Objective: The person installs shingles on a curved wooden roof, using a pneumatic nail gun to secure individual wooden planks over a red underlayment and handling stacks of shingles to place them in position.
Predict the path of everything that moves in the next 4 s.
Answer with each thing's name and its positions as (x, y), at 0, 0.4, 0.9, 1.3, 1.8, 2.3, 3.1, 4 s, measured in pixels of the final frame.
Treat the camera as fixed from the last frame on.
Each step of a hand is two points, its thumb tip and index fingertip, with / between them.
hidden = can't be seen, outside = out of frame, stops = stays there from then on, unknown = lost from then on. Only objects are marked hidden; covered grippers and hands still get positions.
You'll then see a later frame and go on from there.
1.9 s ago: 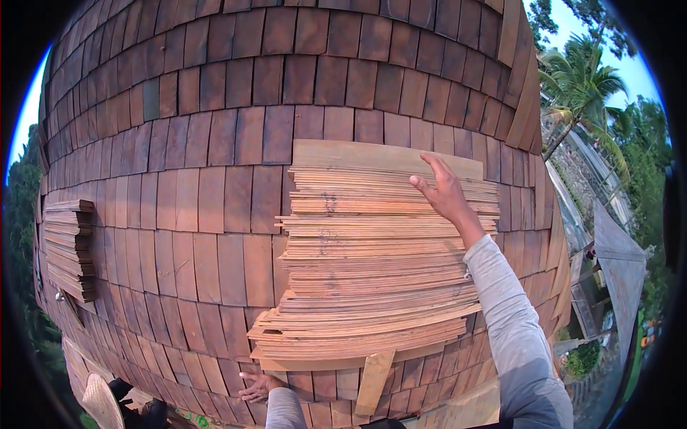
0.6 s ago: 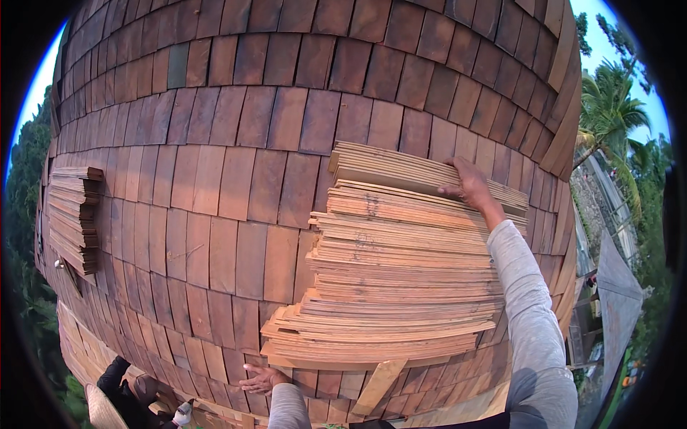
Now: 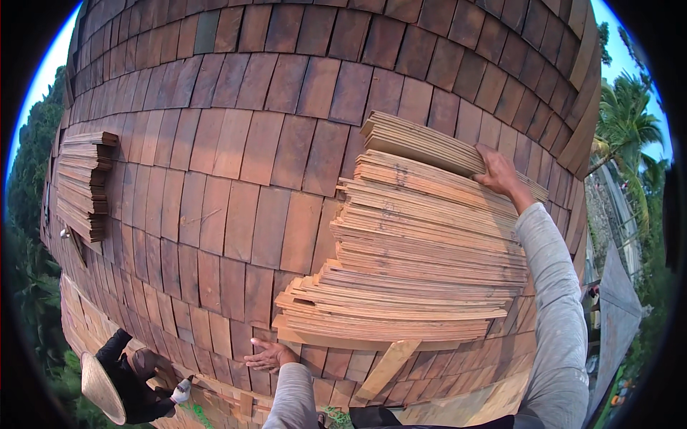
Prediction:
bundle of wooden shingles: (456, 157) (590, 165) outside outside outside outside (422, 426) (390, 400)
left hand: (253, 339)/(246, 358) (245, 336)/(238, 356) (278, 337)/(245, 348) (235, 322)/(246, 315) (239, 373)/(244, 364) (300, 413)/(294, 404) (423, 389)/(437, 372) (424, 382)/(435, 375)
right hand: (477, 176)/(478, 153) (581, 182)/(600, 164) unknown

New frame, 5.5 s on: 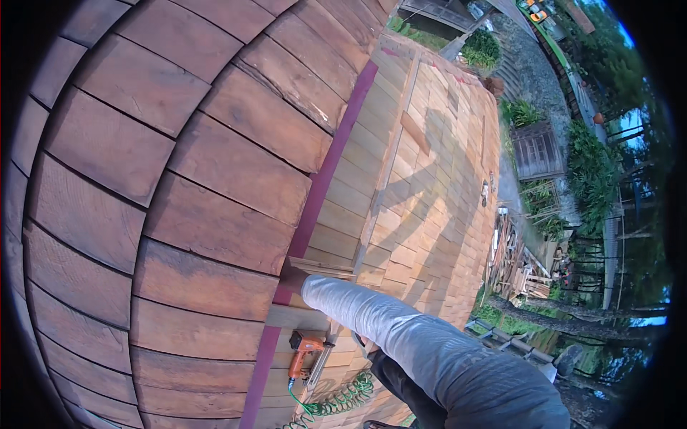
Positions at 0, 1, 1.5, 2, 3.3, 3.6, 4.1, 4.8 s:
bundle of wooden shingles: (313, 269) (317, 281) (316, 274) (325, 273) (317, 246) stops
right hand: (255, 271)/(257, 251) (264, 286)/(264, 258) (262, 288)/(260, 258) (263, 278)/(261, 259) (401, 412)/(393, 395) outside outside outside

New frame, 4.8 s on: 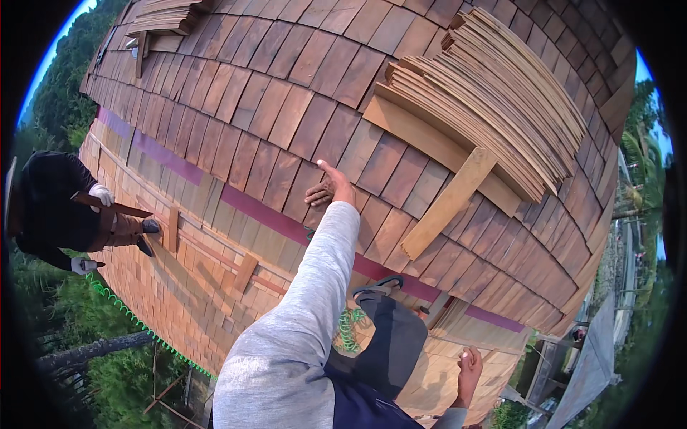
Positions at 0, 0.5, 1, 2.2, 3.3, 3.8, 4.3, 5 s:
bundle of wooden shingles: (537, 70) (537, 70) (519, 60) hidden (360, 412) (255, 393) (216, 378) (231, 378)
left hand: (317, 163)/(309, 195) (305, 170)/(297, 206) (304, 181)/(301, 215) (314, 168)/(304, 204) (333, 147)/(328, 162) (344, 222)/(334, 227) (288, 343)/(295, 336) (274, 350)/(286, 344)
right hand: (465, 354)/(471, 346) (552, 109)/(555, 103) (541, 74)/(542, 74) unknown

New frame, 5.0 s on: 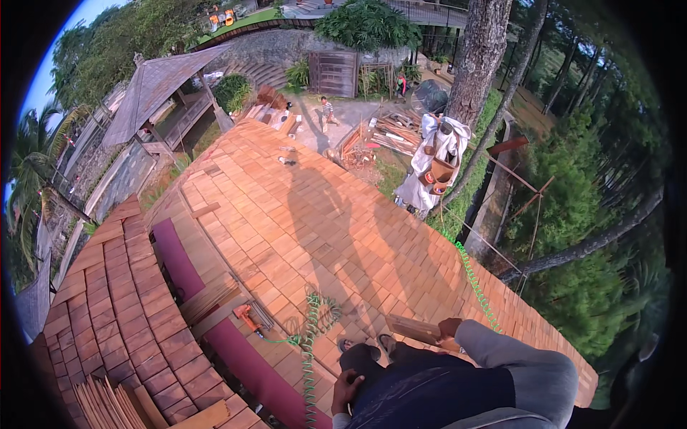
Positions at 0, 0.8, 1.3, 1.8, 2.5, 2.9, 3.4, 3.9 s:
bundle of wooden shingles: (432, 334) (434, 337) (462, 346) (428, 331) (381, 337) (392, 327) (345, 328) (314, 352)
left hand: (363, 377)/(354, 372) (358, 369)/(353, 370) (397, 384)/(386, 391) (396, 378)/(392, 385) (374, 398)/(379, 403) (374, 377)/(376, 381) (355, 412)/(355, 425) (359, 414)/outside
right hand: (438, 343)/(445, 333) (437, 345)/(442, 335) (464, 355)/(470, 346) (442, 340)/(447, 329) (398, 339)/(396, 328) (405, 325)/(403, 315) (362, 319)/(355, 313) (328, 339)/(317, 334)

